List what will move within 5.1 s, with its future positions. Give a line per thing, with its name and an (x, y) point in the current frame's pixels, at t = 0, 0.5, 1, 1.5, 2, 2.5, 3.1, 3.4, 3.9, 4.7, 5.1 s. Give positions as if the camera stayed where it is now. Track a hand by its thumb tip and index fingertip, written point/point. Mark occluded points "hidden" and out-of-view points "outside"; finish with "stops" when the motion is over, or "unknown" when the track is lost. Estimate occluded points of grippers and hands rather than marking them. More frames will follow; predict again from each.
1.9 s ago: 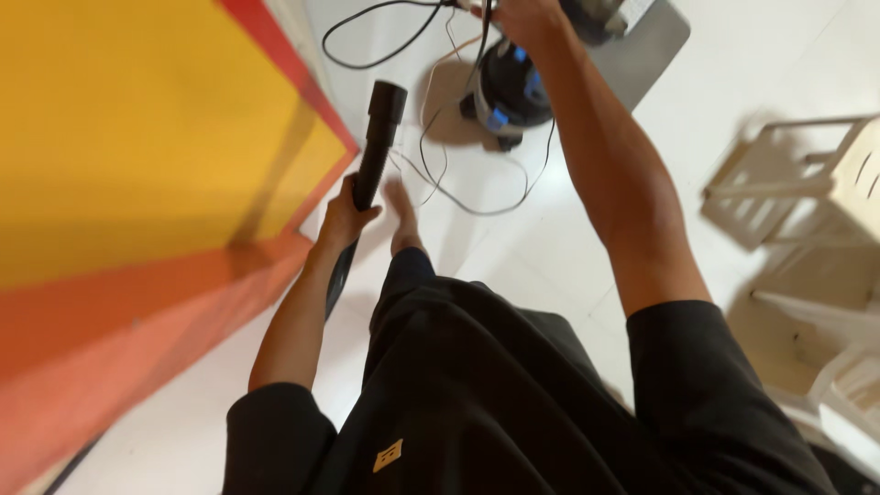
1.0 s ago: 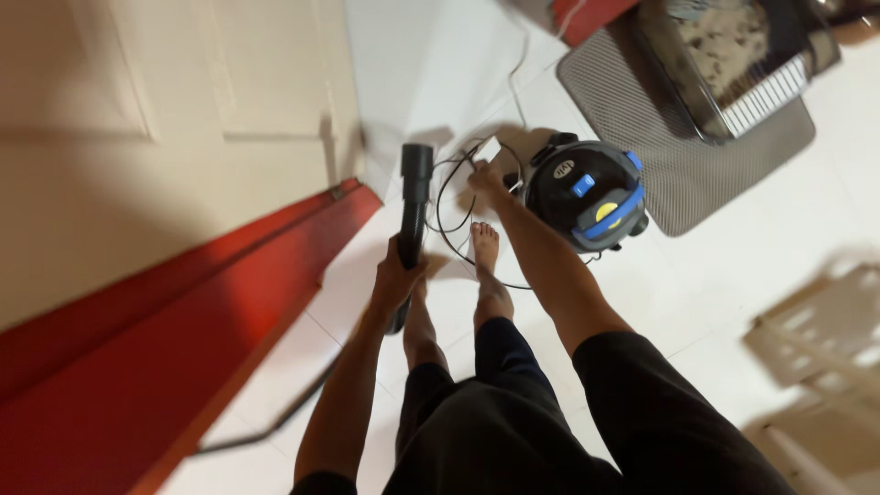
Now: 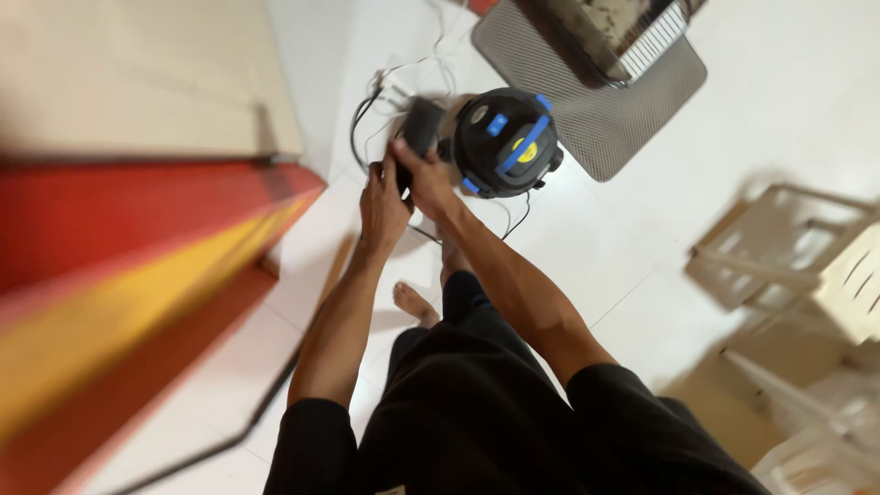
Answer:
black vacuum hose with wand: (406, 165) (423, 100) (426, 121) (363, 116) (379, 112) (380, 112) (374, 117) (351, 129) (345, 150) (385, 369) (442, 393)
black and blue canister vacuum: (503, 142) (498, 142) (503, 140) (506, 141) (511, 139) (508, 139) (505, 137) (510, 134) (508, 135) (476, 150) (476, 150)
left hand: (411, 192)/(388, 147) (431, 119)/(414, 100) (430, 129)/(425, 105) (429, 134)/(441, 111) (436, 131)/(444, 110) (440, 134)/(439, 125) (438, 131)/(437, 127) (397, 130)/(398, 112) (354, 163)/(338, 157) (338, 345)/(327, 344) (412, 354)/(408, 351)
right hand: (399, 140)/(400, 141) (503, 153)/(535, 152) (544, 154)/(549, 156) (541, 141)/(564, 141) (547, 141)/(568, 140) (546, 140)/(563, 143) (543, 138)/(561, 137) (546, 136)/(562, 136) (545, 132)/(562, 128) (393, 246)/(397, 262) (404, 224)/(404, 233)

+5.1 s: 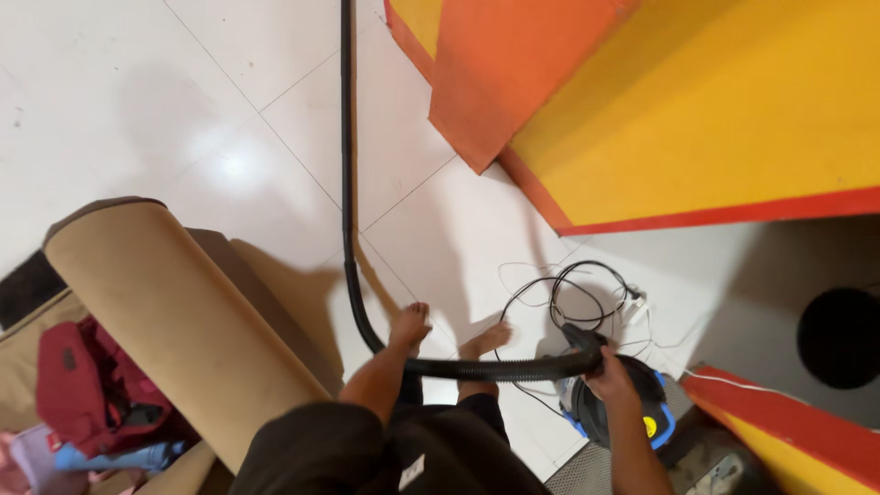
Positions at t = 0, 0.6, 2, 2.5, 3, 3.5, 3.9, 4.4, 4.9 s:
black vacuum hose with wand: (385, 355) (420, 363) (375, 319) (381, 297) (344, 244) (315, 172) (276, 107) (183, 35) outside
left hand: (434, 323)/(430, 316) (452, 354)/(451, 352) (362, 294)/(368, 298) (402, 287)/(376, 294) (369, 241)/(375, 248) (339, 176)/(344, 183) (302, 111)/(309, 122) (211, 42)/(218, 52) outside
right hand: (602, 339)/(585, 336) (497, 331)/(498, 324) (583, 401)/(609, 386) (403, 353)/(410, 304) (357, 290)/(369, 252) (327, 217)/(335, 176) (296, 151)/(304, 112) (205, 80)/(213, 41) outside

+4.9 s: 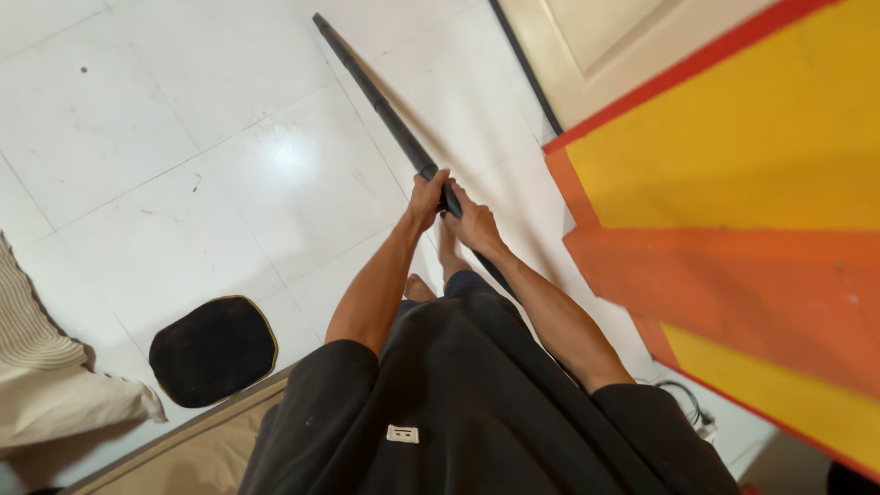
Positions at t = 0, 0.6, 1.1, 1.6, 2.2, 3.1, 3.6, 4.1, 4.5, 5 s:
black vacuum hose with wand: (429, 170) (418, 102) (339, 161) (317, 191) (322, 235) (399, 318) (351, 334) (277, 321) (261, 311) (266, 293)
left hand: (445, 167)/(441, 174) (354, 150)/(351, 152) (364, 159)/(344, 173) (339, 191)/(317, 199) (344, 224)/(339, 231) (412, 297)/(410, 299) (363, 307)/(362, 313) (289, 303)/(285, 310) (278, 286)/(281, 308) (284, 276)/(281, 289)
right hand: (446, 215)/(457, 180) (436, 144)/(435, 106) (377, 190)/(368, 157) (350, 235)/(338, 195) (375, 272)/(344, 236) (469, 333)/(428, 310) (414, 342)/(373, 323) (315, 325)/(283, 312) (303, 301)/(270, 293) (316, 304)/(279, 286)

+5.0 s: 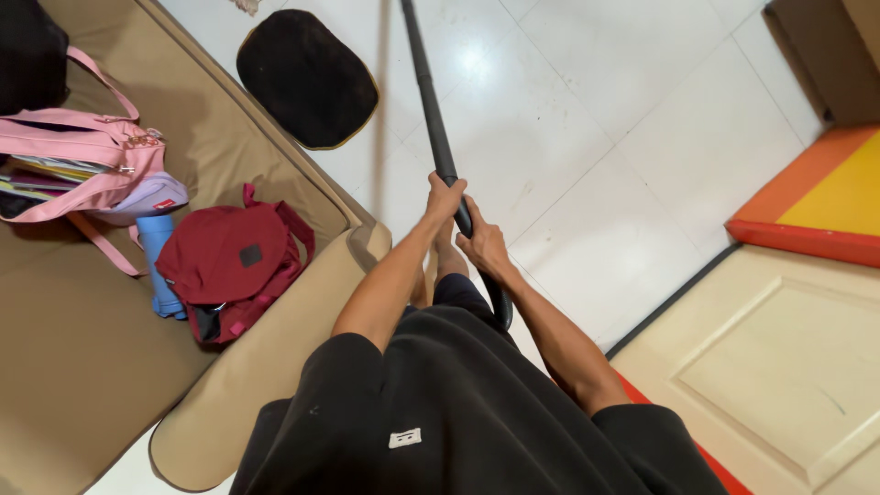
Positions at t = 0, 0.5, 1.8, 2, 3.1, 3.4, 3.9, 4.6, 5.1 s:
black vacuum hose with wand: (447, 173) (402, 204) (326, 119) (315, 121) (517, 177) (570, 190) (553, 261) (568, 203) (567, 148)
left hand: (462, 182)/(440, 175) (423, 208)/(403, 203) (339, 135)/(321, 126) (334, 133)/(316, 127) (529, 199)/(511, 176) (574, 214)/(555, 184) (572, 253)/(563, 241) (614, 189)/(607, 181) (609, 131)/(600, 126)
right hand: (461, 238)/(468, 194) (429, 271)/(431, 225) (345, 151)/(342, 118) (339, 155)/(331, 119) (513, 257)/(538, 216) (551, 257)/(586, 231) (532, 295)/(562, 285) (475, 276)/(496, 290) (482, 230)/(503, 242)

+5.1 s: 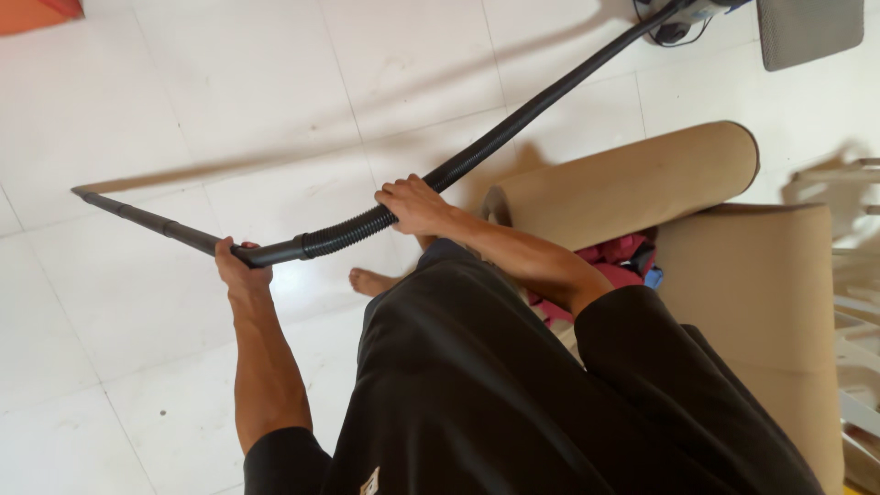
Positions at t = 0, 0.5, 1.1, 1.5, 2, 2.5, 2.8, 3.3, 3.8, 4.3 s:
black vacuum hose with wand: (282, 252) (246, 290) (319, 248) (335, 249) (378, 236) (444, 208) (404, 207) (434, 176) (455, 182) (429, 256)
left hand: (227, 241)/(231, 245) (193, 274)/(200, 278) (288, 210)/(292, 216) (304, 209)/(311, 215) (365, 202)/(370, 206) (437, 174)/(438, 182) (399, 171)/(400, 176) (444, 145)/(440, 151) (465, 156)/(459, 154) (447, 212)/(442, 216)
right hand: (398, 225)/(384, 203) (363, 266)/(350, 247) (334, 293)/(328, 243) (360, 281)/(336, 245) (406, 276)/(398, 242) (463, 249)/(467, 216) (428, 242)/(429, 206) (435, 215)/(450, 194) (452, 226)/(462, 216) (427, 311)/(436, 289)

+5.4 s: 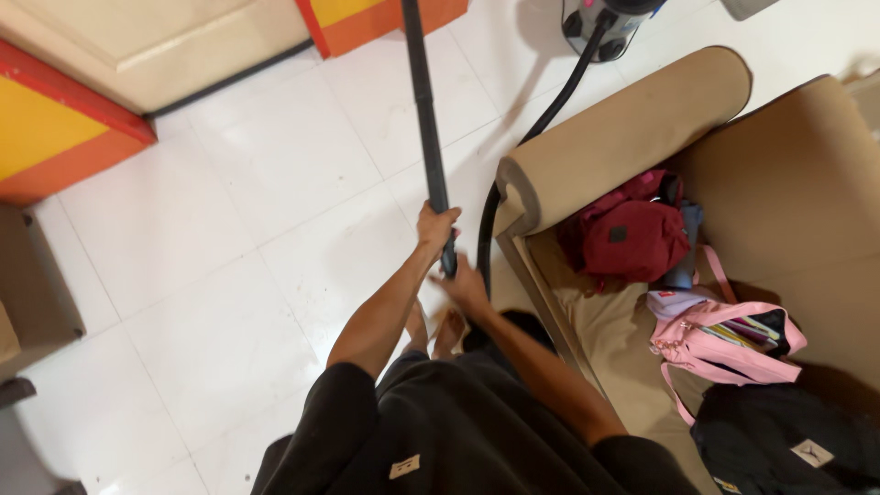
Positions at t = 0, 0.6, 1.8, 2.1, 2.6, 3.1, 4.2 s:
black vacuum hose with wand: (439, 203) (437, 132) (389, 63) (380, 42) (395, 67) outside hidden
left hand: (459, 203)/(445, 203) (455, 147)/(448, 138) (405, 82)/(398, 72) (396, 46)/(390, 45) (409, 77)/(404, 73) outside unknown
right hand: (434, 275)/(451, 258) (428, 203)/(453, 173) (378, 166)/(395, 156) (384, 161)/(397, 159) (391, 183)/(402, 181) outside unknown

